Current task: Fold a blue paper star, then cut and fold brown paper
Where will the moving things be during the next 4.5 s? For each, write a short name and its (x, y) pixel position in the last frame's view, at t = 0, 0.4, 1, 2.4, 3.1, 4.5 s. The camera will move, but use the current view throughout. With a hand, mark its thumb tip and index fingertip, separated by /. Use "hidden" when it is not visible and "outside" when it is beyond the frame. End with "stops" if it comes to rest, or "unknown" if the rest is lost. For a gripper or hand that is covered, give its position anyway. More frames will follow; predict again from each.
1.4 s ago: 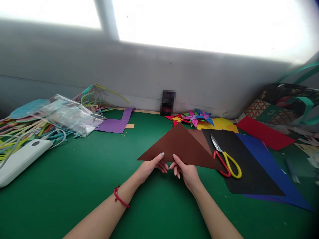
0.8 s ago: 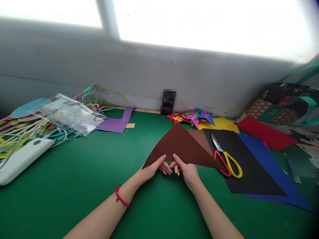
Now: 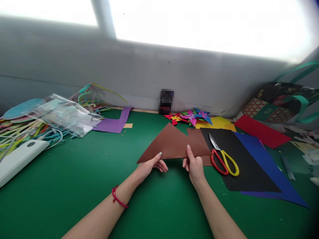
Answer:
brown square paper with diagonal fold: (172, 144) (172, 144) (172, 143) (179, 148) (177, 147) (193, 144)
left hand: (161, 153)/(167, 169) (161, 153)/(168, 169) (161, 153)/(168, 168) (165, 158)/(169, 168) (165, 160)/(165, 179) (163, 155)/(167, 167)
right hand: (189, 149)/(187, 167) (201, 147)/(191, 157) (202, 145)/(192, 147) (176, 156)/(180, 174) (174, 157)/(175, 171) (180, 151)/(176, 163)

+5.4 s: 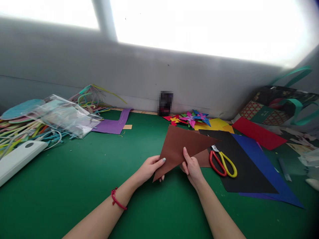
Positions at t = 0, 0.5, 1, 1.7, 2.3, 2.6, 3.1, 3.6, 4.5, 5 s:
brown square paper with diagonal fold: (178, 146) (179, 157) (168, 162) (171, 154) (171, 155) (171, 157) (173, 157) (168, 153) stops
left hand: (165, 157)/(169, 164) (153, 148)/(165, 158) (162, 155)/(165, 161) (165, 159)/(168, 162) (165, 160)/(166, 164) (165, 160)/(166, 165) (166, 162)/(166, 166) (163, 157)/(166, 161) stops
right hand: (186, 151)/(190, 170) (181, 155)/(180, 143) (185, 151)/(180, 147) (177, 155)/(173, 165) (187, 151)/(188, 167) (194, 149)/(189, 160) (196, 148)/(193, 158) (177, 155)/(174, 160) (167, 167)/(163, 168) (170, 161)/(163, 170)

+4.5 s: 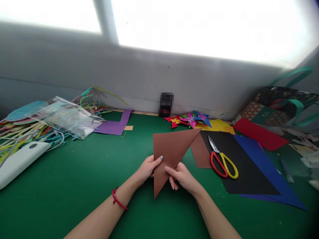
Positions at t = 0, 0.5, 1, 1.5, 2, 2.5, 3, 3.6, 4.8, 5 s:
brown square paper with diagonal fold: (168, 152) (168, 153) (169, 152) (169, 151) (180, 144) (184, 144) (184, 146) (184, 145) (174, 140) (174, 139)
left hand: (163, 157)/(165, 160) (163, 156)/(166, 160) (162, 157)/(165, 160) (163, 157)/(165, 161) (166, 161)/(169, 165) (168, 164)/(172, 164) (169, 168)/(170, 170) (164, 157)/(169, 165) (167, 163)/(168, 154) (165, 163)/(166, 152)
right hand: (167, 167)/(164, 169) (170, 161)/(163, 170) (168, 166)/(162, 168) (167, 167)/(160, 172) (171, 160)/(172, 174) (173, 158)/(180, 176) (190, 151)/(194, 166) (196, 148)/(196, 159) (181, 155)/(180, 143) (177, 158)/(176, 144)

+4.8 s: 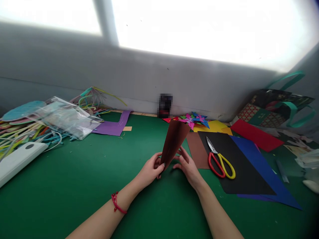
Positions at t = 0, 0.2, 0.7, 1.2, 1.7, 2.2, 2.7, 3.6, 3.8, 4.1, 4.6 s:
brown square paper with diagonal fold: (173, 141) (174, 140) (180, 145) (183, 150) (165, 153) (165, 152) (165, 153) (166, 148) (168, 143) (173, 157) (172, 163)
left hand: (166, 163)/(167, 155) (164, 163)/(165, 153) (161, 160)/(164, 154) (163, 159)/(168, 159) (151, 149)/(157, 146) (147, 147)/(155, 145) (149, 148)/(157, 147) (151, 150)/(157, 148) (154, 152)/(157, 146) (156, 155)/(158, 149) (159, 161)/(160, 147)
right hand: (180, 156)/(179, 144) (177, 159)/(175, 145) (177, 160)/(173, 156) (178, 157)/(177, 151) (177, 161)/(178, 151) (181, 156)/(176, 150) (179, 159)/(173, 154) (191, 151)/(189, 144) (191, 152)/(189, 144) (209, 148)/(197, 143) (200, 151)/(194, 148)

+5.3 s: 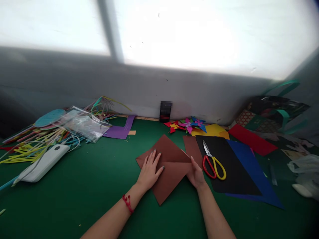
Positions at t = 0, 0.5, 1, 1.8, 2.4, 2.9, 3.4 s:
brown square paper with diagonal fold: (164, 165) (162, 164) (163, 163) (162, 164) (162, 166) (162, 164) (168, 160)
left hand: (163, 167)/(162, 153) (166, 170)/(166, 154) (169, 173)/(170, 155) (172, 176)/(170, 155) (171, 175)/(167, 154) (171, 166)/(174, 153) (168, 168)/(169, 151)
right hand: (193, 156)/(184, 151) (177, 163)/(172, 160) (181, 161)/(174, 159) (175, 169)/(170, 163) (175, 167)/(170, 160) (176, 165)/(172, 157) (181, 162)/(177, 157)

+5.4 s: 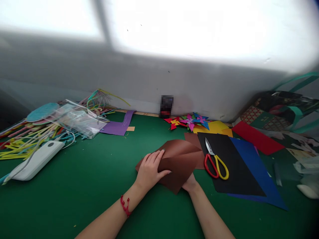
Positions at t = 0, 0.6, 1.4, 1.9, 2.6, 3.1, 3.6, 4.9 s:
brown square paper with diagonal fold: (172, 163) (158, 167) (144, 173) (144, 174) (178, 158) (178, 156) (176, 156) (163, 162)
left hand: (170, 170)/(165, 151) (173, 169)/(171, 151) (174, 171)/(175, 155) (173, 172)/(175, 156) (159, 161)/(157, 145) (155, 160)/(156, 150) (151, 155)/(153, 150) (147, 168)/(163, 163)

